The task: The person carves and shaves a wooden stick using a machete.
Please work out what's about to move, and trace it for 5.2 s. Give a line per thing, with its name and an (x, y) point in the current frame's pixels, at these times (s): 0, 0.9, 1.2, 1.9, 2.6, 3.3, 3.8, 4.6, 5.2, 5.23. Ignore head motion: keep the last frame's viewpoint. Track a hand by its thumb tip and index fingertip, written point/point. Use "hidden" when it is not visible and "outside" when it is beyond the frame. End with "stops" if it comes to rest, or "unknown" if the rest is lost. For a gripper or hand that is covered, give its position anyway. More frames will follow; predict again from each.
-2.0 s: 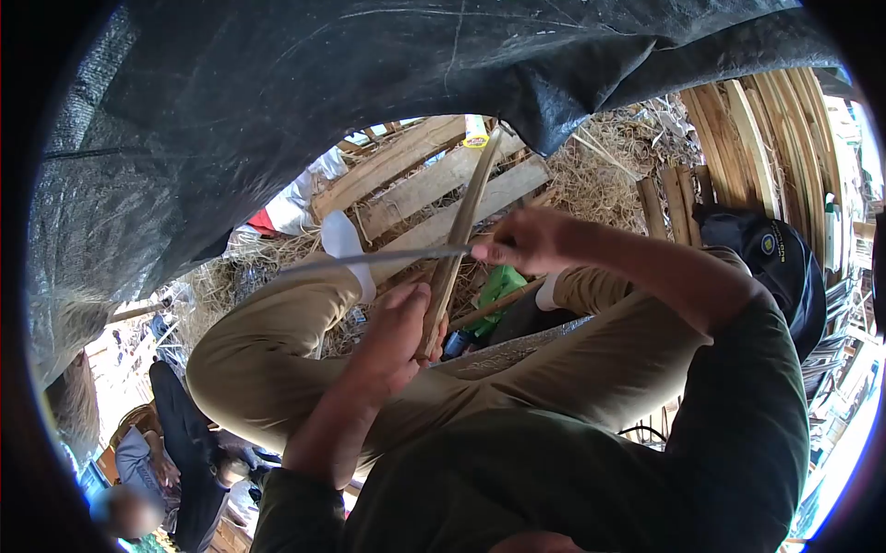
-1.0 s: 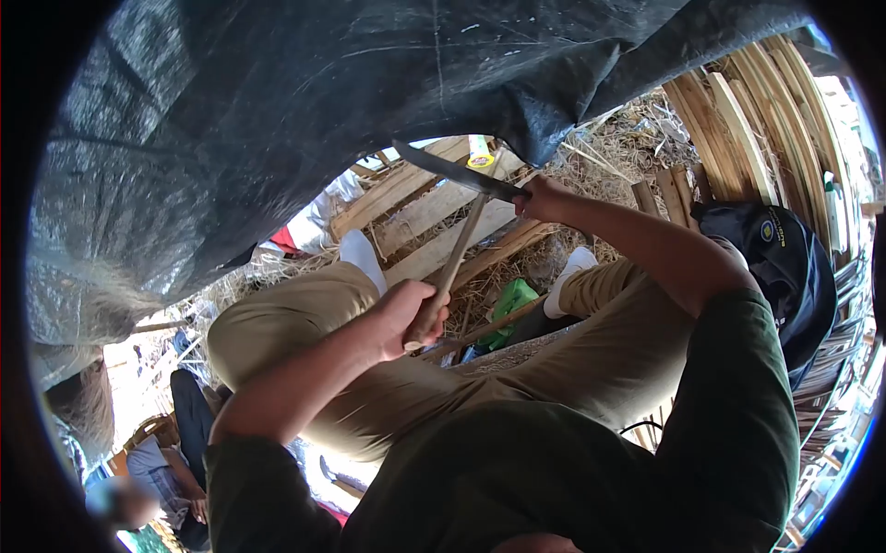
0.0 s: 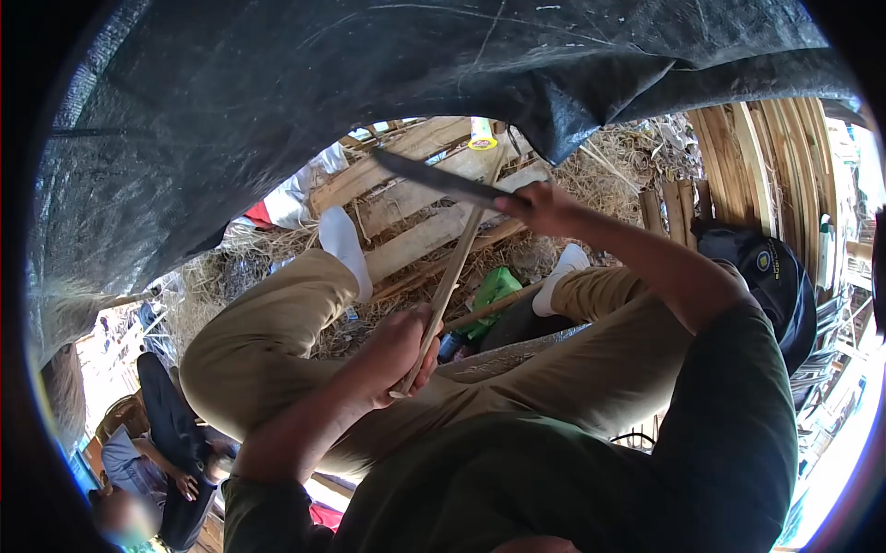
dark steel machete: (464, 189) (457, 208) (466, 204) (485, 191) (499, 178) (477, 188) (474, 188) (466, 197) (487, 183) (474, 192)
left hand: (430, 306)/(440, 332) (438, 315)/(441, 332) (430, 307)/(434, 320) (433, 310)/(438, 324) (428, 328)/(434, 339) (429, 321)/(433, 338) (426, 315)/(429, 327) (432, 306)/(438, 318) stops
right hand: (500, 200)/(519, 216) (483, 224)/(503, 231) (488, 216)/(505, 235) (493, 206)/(514, 236) (508, 191)/(526, 219) (493, 205)/(518, 226) (496, 203)/(517, 220) (489, 213)/(513, 234) (498, 197)/(518, 224) (495, 203)/(516, 230)

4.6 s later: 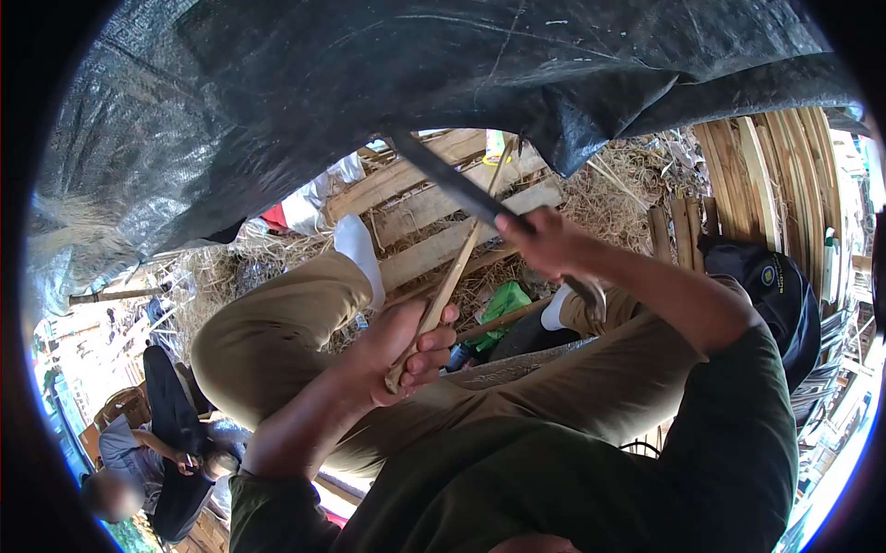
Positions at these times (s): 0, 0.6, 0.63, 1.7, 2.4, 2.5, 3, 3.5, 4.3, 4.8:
dark steel machete: (480, 205) (500, 192) (488, 201) (487, 209) (483, 210) (504, 198) (485, 206) (484, 209) (489, 208) (484, 229)
left hand: (445, 303)/(451, 314) (444, 301)/(451, 309) (445, 302)/(451, 311) (446, 305)/(453, 316) (447, 307)/(452, 315) (445, 305)/(451, 313) (443, 301)/(449, 310) (446, 303)/(454, 311) (452, 300)/(458, 309) (460, 303)/(469, 316)
right hand: (501, 220)/(523, 242) (510, 205)/(529, 233) (508, 211)/(527, 239) (506, 225)/(524, 243) (508, 223)/(528, 250) (518, 212)/(535, 245) (508, 223)/(530, 256) (499, 227)/(518, 255) (511, 221)/(528, 248) (492, 258)/(527, 267)

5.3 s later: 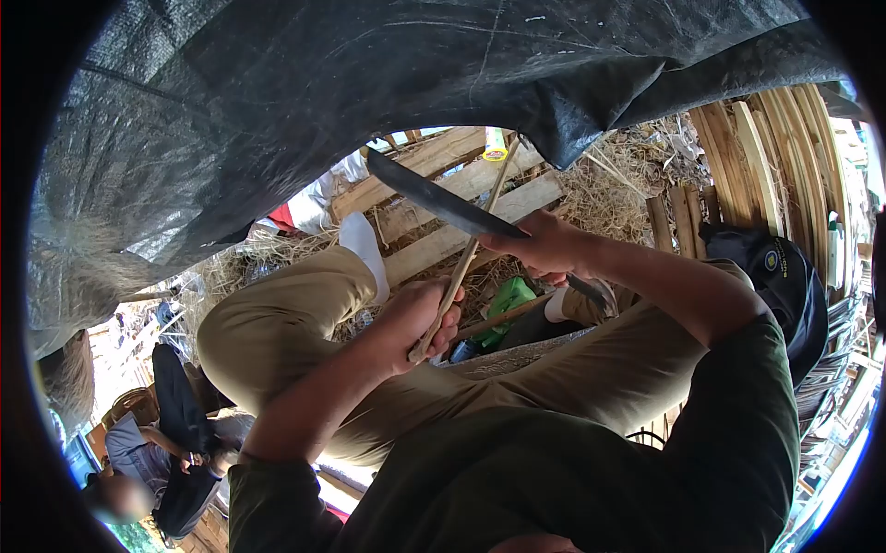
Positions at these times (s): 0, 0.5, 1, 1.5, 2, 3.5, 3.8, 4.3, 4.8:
dark steel machete: (475, 221) (500, 203) (468, 215) (487, 191) (475, 214) (468, 224) (468, 221) (502, 179) (475, 199)
right hand: (486, 241)/(524, 263) (514, 226)/(533, 230) (489, 227)/(515, 252) (503, 204)/(529, 231) (489, 225)/(508, 251) (497, 230)/(521, 255) (493, 229)/(514, 253) (506, 193)/(527, 222) (490, 214)/(512, 230)

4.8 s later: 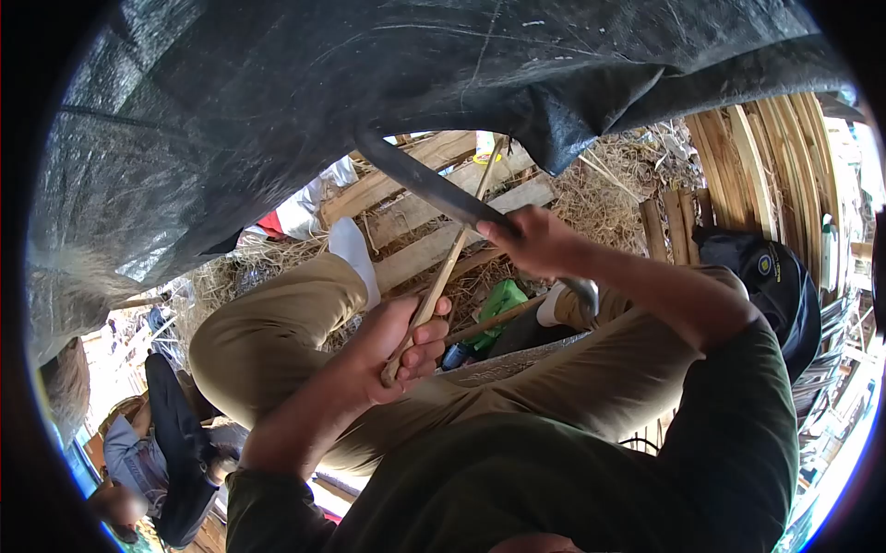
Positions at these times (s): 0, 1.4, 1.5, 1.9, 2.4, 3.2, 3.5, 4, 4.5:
dark steel machete: (468, 210) (467, 216) (471, 208) (483, 204) (463, 231) (474, 212) (466, 219) (451, 251) (472, 227)
long flat wooden stick: (453, 254) (453, 259) (454, 257) (454, 259) (455, 263) (456, 259) (458, 262) stops
left hand: (436, 304)/(442, 308) (439, 308)/(445, 313) (438, 303)/(444, 308) (438, 303)/(445, 310) (436, 311)/(448, 316) (441, 300)/(448, 307) (444, 302)/(453, 310) (454, 311)/(461, 317) (452, 305)/(460, 308)
right hand: (484, 226)/(506, 240) (484, 228)/(506, 254) (491, 221)/(515, 247) (496, 214)/(521, 246) (486, 241)/(510, 265) (489, 228)/(508, 261) (489, 232)/(514, 268) (471, 263)/(495, 297) (490, 244)/(514, 279)

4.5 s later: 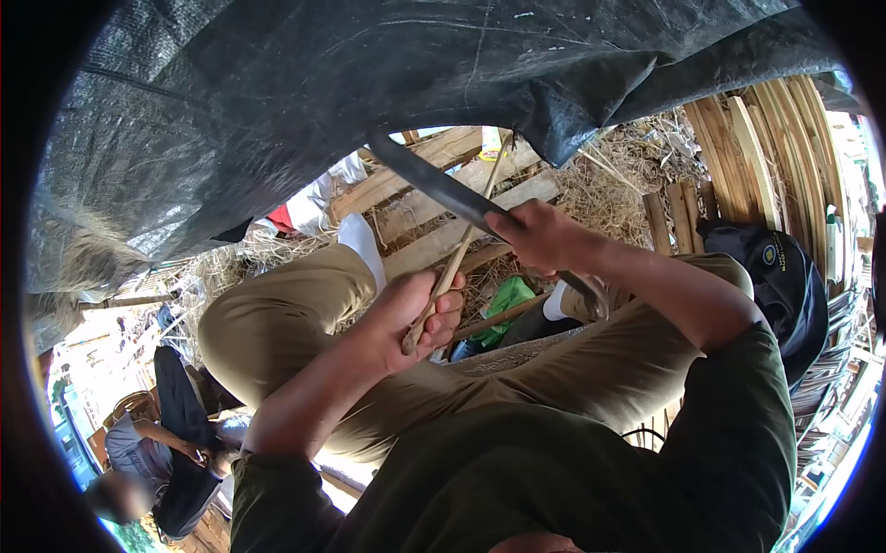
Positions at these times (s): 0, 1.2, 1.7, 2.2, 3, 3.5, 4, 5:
dark steel machete: (473, 207) (475, 213) (481, 225) (490, 235) (518, 243) (573, 164) (561, 177) (493, 178)
long flat wooden stick: (464, 242) (469, 238) (470, 239) (475, 245) (475, 243) (481, 234) (477, 233) (473, 236)
left hand: (453, 281)/(461, 284) (453, 264)/(461, 278) (456, 258)/(464, 271) (463, 257)/(469, 271) (467, 249)/(472, 264) (465, 250)/(472, 266) (457, 254)/(466, 266) (456, 263)/(469, 289)
right hand: (490, 223)/(515, 258) (485, 237)/(520, 266) (492, 247)/(526, 273) (497, 257)/(521, 276) (527, 268)/(569, 300) (588, 210)/(616, 250) (571, 219)/(587, 212) (514, 195)/(534, 208)

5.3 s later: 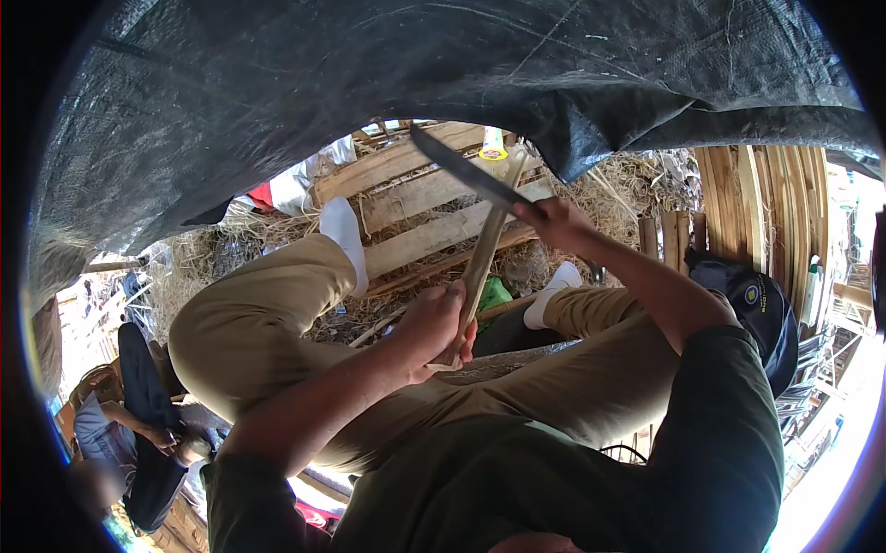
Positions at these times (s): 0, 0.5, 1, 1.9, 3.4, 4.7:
dark steel machete: (491, 189) (488, 192) (507, 183) (504, 186) (478, 211) (490, 207)
left hand: (462, 284)/(473, 314) (453, 277)/(466, 304) (457, 273)/(471, 299) (460, 272)/(472, 296) (458, 274)/(467, 297) (452, 271)/(464, 295)
right hand: (518, 210)/(533, 229) (505, 214)/(518, 229) (523, 192)/(540, 223) (520, 192)/(539, 233) (498, 223)/(512, 254) (506, 221)/(527, 257)

